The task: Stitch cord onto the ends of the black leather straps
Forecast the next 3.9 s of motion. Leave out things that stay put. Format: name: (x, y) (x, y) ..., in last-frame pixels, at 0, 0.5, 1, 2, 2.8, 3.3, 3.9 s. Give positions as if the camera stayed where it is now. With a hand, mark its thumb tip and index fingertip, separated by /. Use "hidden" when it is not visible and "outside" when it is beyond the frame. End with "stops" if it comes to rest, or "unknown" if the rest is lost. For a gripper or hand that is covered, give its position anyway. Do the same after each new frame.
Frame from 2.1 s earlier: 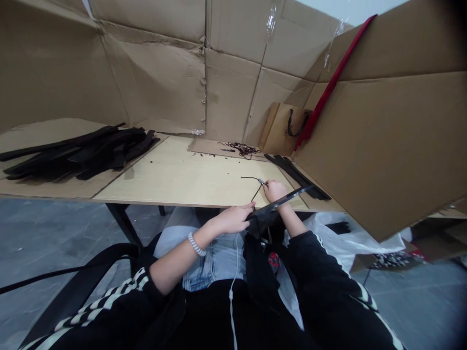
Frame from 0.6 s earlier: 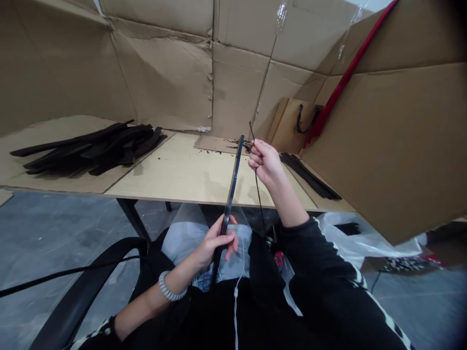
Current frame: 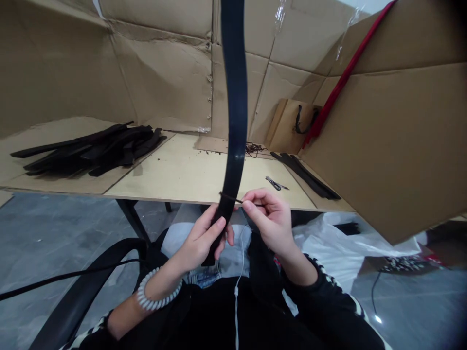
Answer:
black leather strap: (232, 180) (223, 180) (215, 181) (214, 187) (215, 190) (205, 182) (201, 175)
thin dark cord: (238, 201) (238, 209) (230, 216) (233, 219) (232, 227) (225, 198) (220, 195)
left hand: (225, 218)/(234, 209) (229, 218)/(236, 204) (215, 208)/(227, 210) (216, 210)/(218, 192) (223, 220)/(215, 178) (220, 194)/(209, 172) (217, 192)/(208, 177)
right hand: (242, 204)/(243, 206) (240, 212)/(244, 211) (236, 218)/(239, 219) (241, 223)/(240, 219) (235, 224)/(236, 221) (216, 208)/(214, 207) (222, 201)/(221, 203)

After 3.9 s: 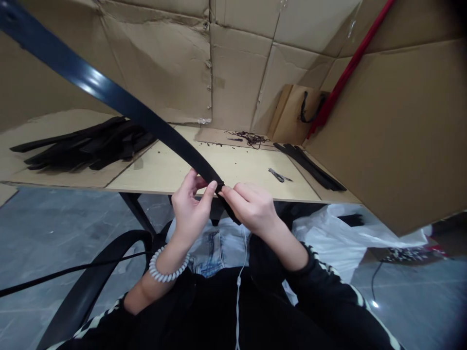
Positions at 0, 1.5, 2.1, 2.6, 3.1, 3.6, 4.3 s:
black leather strap: (201, 165) (221, 181) (202, 170) (199, 168) (208, 181) (218, 185) (217, 185)
thin dark cord: (221, 187) (236, 207) (219, 181) (221, 186) (225, 201) (228, 214) (224, 213)
left hand: (218, 183)/(209, 168) (232, 199)/(224, 180) (215, 178)/(200, 171) (213, 185)/(201, 172) (219, 200)/(213, 177) (224, 208)/(226, 180) (217, 194)/(236, 198)
right hand: (223, 193)/(223, 195) (227, 204)/(225, 207) (212, 200)/(206, 200) (225, 188)/(222, 189) (228, 200)/(228, 202) (232, 215)/(233, 218) (229, 218)/(228, 223)

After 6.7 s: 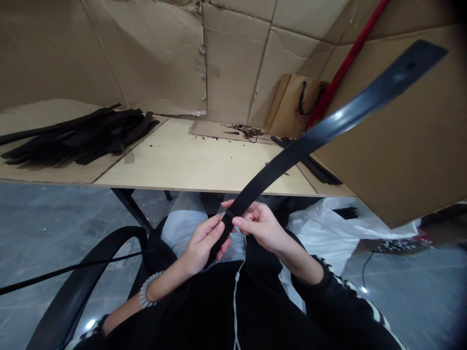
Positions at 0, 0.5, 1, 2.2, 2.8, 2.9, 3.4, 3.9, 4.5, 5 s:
black leather strap: (252, 192) (243, 188) (248, 185) (257, 182) (259, 186) (261, 187) (256, 189) (247, 181) (251, 186) (247, 184)
thin dark cord: (230, 215) (226, 225) (232, 215) (240, 210) (240, 207) (240, 209) (238, 216) (237, 201) (232, 210) (236, 207)
left hand: (224, 223)/(229, 234) (224, 224)/(213, 253) (228, 213)/(228, 236) (240, 214)/(237, 231) (234, 211)/(240, 235) (239, 214)/(240, 228) (240, 226)/(240, 226) (226, 217)/(223, 197) (228, 218)/(227, 196) (226, 222)/(227, 201)
right hand: (229, 222)/(219, 208) (229, 228)/(229, 226) (237, 209)/(235, 203) (241, 202)/(238, 197) (241, 202)/(250, 210) (242, 201)/(254, 211) (242, 208)/(238, 197) (246, 209)/(244, 213) (236, 226)/(231, 227) (243, 217)/(241, 222)

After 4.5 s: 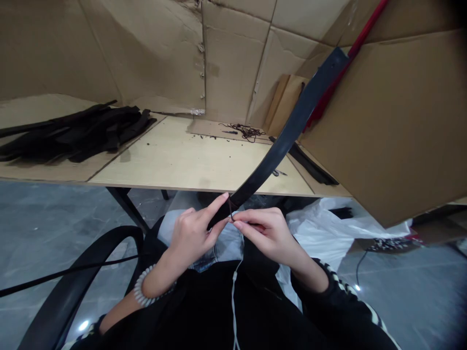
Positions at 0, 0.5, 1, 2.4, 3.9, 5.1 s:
black leather strap: (250, 186) (246, 183) (254, 195) (245, 182) (231, 183) (233, 182)
thin dark cord: (231, 209) (234, 206) (233, 223) (231, 209) (228, 219) (232, 210)
left hand: (226, 217)/(225, 195) (225, 221)/(226, 200) (227, 226)/(241, 238) (228, 204)/(231, 228) (229, 209)/(221, 245) (226, 204)/(237, 226)
right hand: (234, 226)/(230, 227) (241, 216)/(240, 221) (242, 215)/(228, 209) (236, 209)/(238, 208) (232, 218)/(229, 214) (233, 212)/(240, 211)

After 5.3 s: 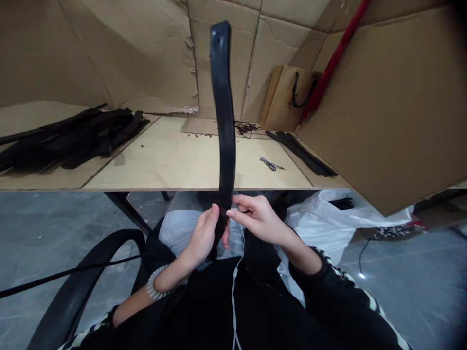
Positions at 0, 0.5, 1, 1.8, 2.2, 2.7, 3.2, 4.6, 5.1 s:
black leather strap: (226, 183) (236, 191) (225, 187) (226, 184) (222, 191) (218, 193) (234, 168) (236, 191) (246, 190)
thin dark cord: (223, 212) (227, 210) (221, 216) (232, 213) (220, 216) (222, 209) hidden (246, 211) (240, 223)
left hand: (217, 202)/(226, 233) (224, 202)/(230, 229) (213, 200)/(220, 235) (226, 217)/(227, 216) (216, 211)/(228, 235) (216, 201)/(221, 217) (217, 174)/(224, 198) (206, 169)/(198, 134) (216, 182)/(241, 191)
right hand: (226, 214)/(224, 212) (226, 208)/(233, 209) (222, 220)/(218, 210) (220, 219)/(224, 213) (223, 213)/(229, 214) (218, 210)/(225, 211) (214, 176)/(223, 182) (226, 168)/(234, 178) (223, 173)/(233, 183)

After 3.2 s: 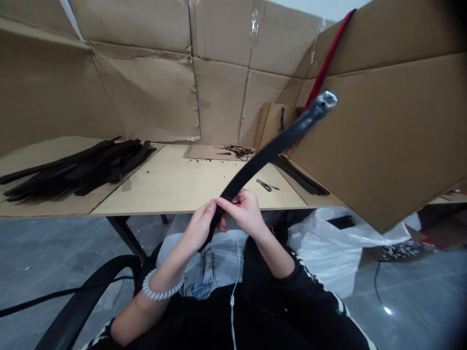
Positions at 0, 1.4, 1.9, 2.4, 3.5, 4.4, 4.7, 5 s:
black leather strap: (231, 192) (233, 212) (241, 212) (234, 218) (208, 236) (205, 227) (209, 232) (208, 236)
thin dark cord: hidden (243, 231) (237, 242) (224, 237) (231, 242) (222, 230) (223, 242) (230, 242)
left hand: (216, 198)/(223, 219) (206, 193)/(200, 164) (216, 205)/(238, 212) (225, 206)/(222, 220) (193, 223)/(201, 233) (204, 208)/(204, 225) (209, 213)/(213, 230) (204, 213)/(206, 228)
right hand: (214, 200)/(222, 205) (224, 192)/(232, 200) (221, 197)/(230, 205) (220, 215)/(226, 217) (245, 263)/(234, 276) (250, 256)/(253, 263) (254, 261)/(260, 269) (253, 249)/(255, 293)

